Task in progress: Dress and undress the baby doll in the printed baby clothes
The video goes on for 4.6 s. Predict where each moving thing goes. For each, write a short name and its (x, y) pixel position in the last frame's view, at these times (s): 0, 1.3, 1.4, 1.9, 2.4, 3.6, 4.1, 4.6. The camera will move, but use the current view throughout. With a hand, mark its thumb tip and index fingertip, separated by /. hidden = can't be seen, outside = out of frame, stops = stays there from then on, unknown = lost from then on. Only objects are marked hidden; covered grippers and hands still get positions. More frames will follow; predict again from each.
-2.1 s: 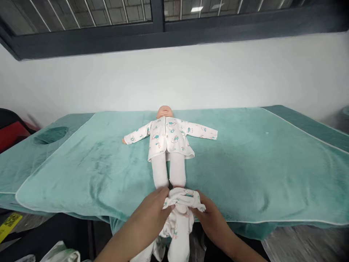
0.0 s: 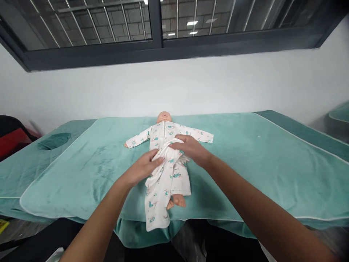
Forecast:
white printed baby pants: (166, 178) (165, 178) (166, 182) (170, 203) (170, 206) (165, 182) stops
white printed baby shirt: (166, 133) (166, 133) (166, 133) (166, 133) (166, 133) (161, 137) (165, 141) (165, 140)
baby doll: (166, 146) (166, 146) (166, 146) (168, 152) (167, 155) (156, 145) stops
left hand: (168, 157)/(164, 161) (160, 160)/(161, 159) (161, 162)/(161, 161) (159, 198)/(160, 190) (163, 206)/(162, 199) (159, 151)/(154, 147) (126, 151)/(127, 152) (151, 161)/(150, 162)
right hand: (167, 147)/(173, 151) (163, 170)/(160, 170) (163, 165)/(160, 167) (167, 181)/(166, 184) (167, 190)/(166, 187) (169, 151)/(172, 147) (210, 142)/(213, 144) (168, 165)/(172, 164)

